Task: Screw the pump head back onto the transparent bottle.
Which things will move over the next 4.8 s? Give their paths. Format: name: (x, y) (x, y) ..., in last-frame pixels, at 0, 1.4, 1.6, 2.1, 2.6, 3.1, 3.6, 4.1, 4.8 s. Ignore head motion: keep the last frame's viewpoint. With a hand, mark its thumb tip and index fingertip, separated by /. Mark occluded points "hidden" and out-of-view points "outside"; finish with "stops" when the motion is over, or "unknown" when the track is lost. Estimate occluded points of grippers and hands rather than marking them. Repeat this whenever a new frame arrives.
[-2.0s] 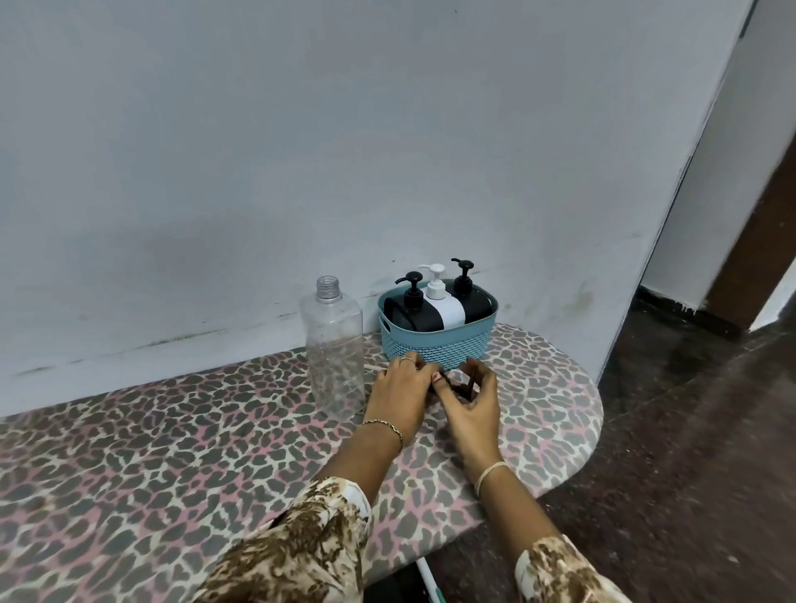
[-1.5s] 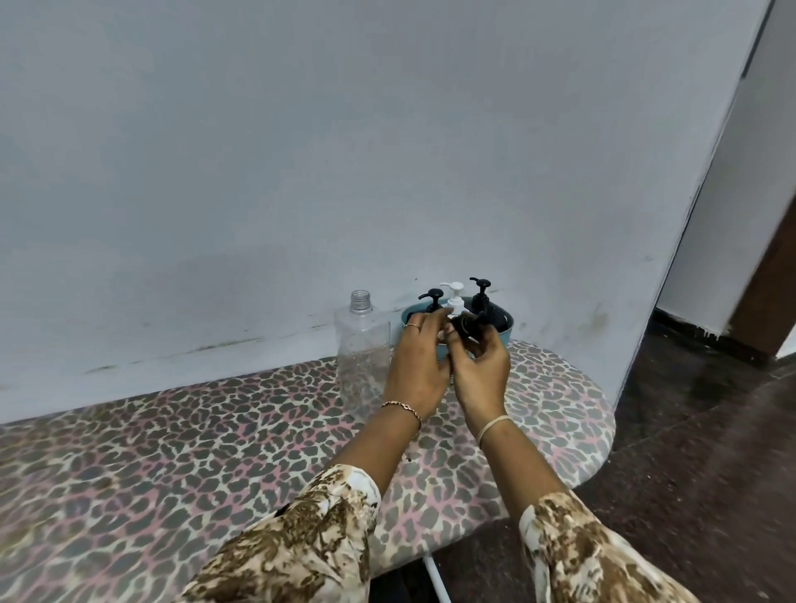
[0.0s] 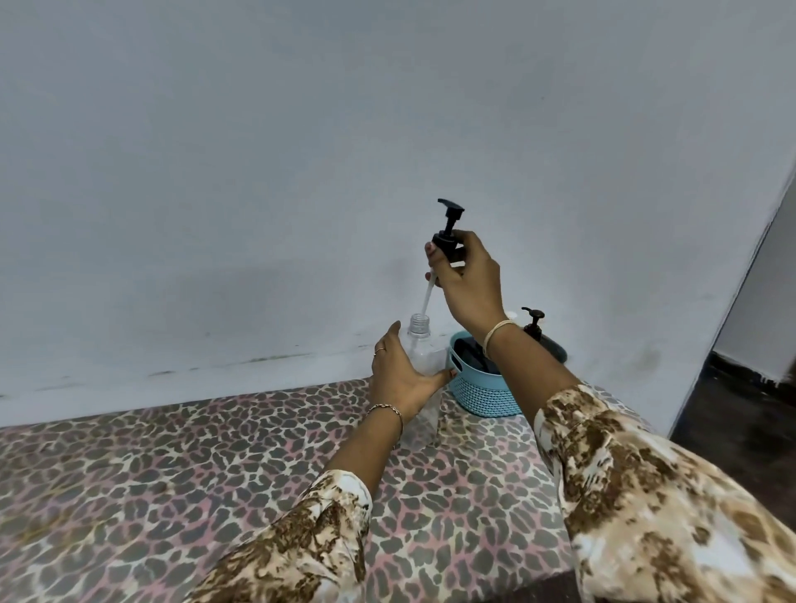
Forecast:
black pump head with dip tube: (448, 231) (338, 331) stops
transparent plastic bottle: (422, 384) (343, 430) stops
left hand: (459, 370)/(399, 322) (368, 410)/(337, 353) (374, 398)/(338, 353) (371, 401)/(340, 356) (374, 400)/(340, 354) (375, 402)/(336, 355) (372, 402)/(337, 355) (379, 401)/(339, 354) (378, 399)/(339, 354)
right hand: (427, 243)/(437, 241) (333, 358)/(331, 334) (333, 360)/(333, 335) (326, 366)/(339, 342) (335, 350)/(338, 337) (324, 358)/(334, 335) (325, 360)/(340, 339) (330, 336)/(357, 337) (324, 349)/(337, 338)

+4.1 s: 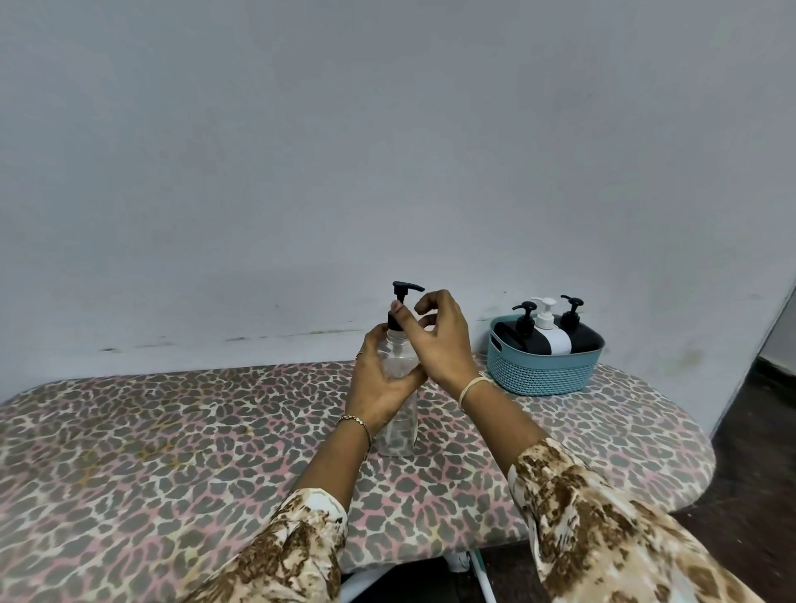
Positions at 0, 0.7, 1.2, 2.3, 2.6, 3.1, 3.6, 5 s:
left hand: (432, 364)/(398, 322) (430, 363)/(398, 323) (427, 365)/(394, 322) (427, 366)/(396, 324) (429, 368)/(394, 322) (426, 364)/(393, 324) (425, 367)/(395, 324) (421, 385)/(392, 326)
right hand: (393, 304)/(414, 308) (387, 316)/(397, 307) (387, 320)/(405, 313) (392, 314)/(398, 307) (384, 317)/(409, 317) (385, 316)/(405, 310) (384, 314)/(397, 312) (387, 327)/(394, 323)

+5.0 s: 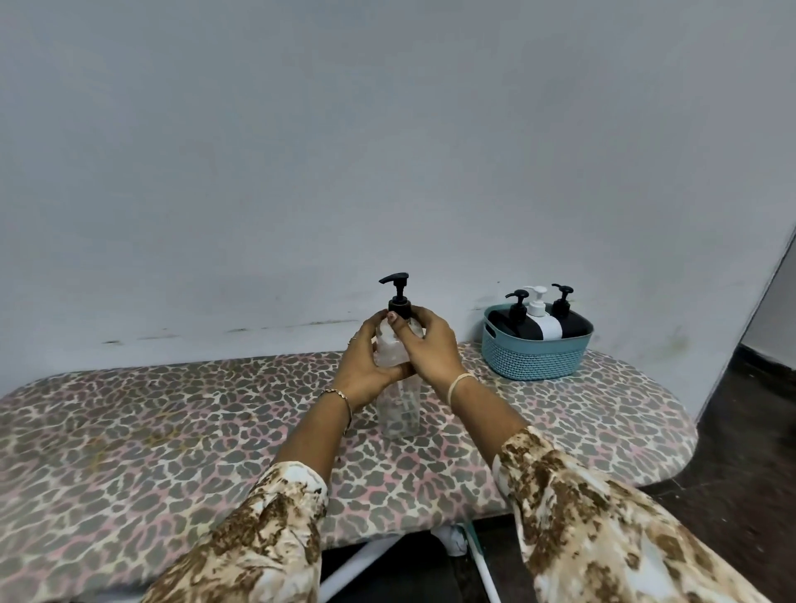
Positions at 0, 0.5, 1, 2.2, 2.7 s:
black pump head with dip tube: (399, 296) (402, 298) (418, 266) (468, 280) (470, 280)
transparent plastic bottle: (399, 377) (402, 367) (422, 312) (470, 306) (473, 305)
left hand: (419, 367)/(391, 312) (415, 377)/(391, 326) (439, 330)/(408, 275) (485, 321)/(456, 280) (492, 319)/(455, 275)
right hand: (387, 312)/(392, 309) (383, 361)/(403, 332) (406, 312)/(429, 302) (475, 324)/(483, 303) (483, 322)/(489, 300)

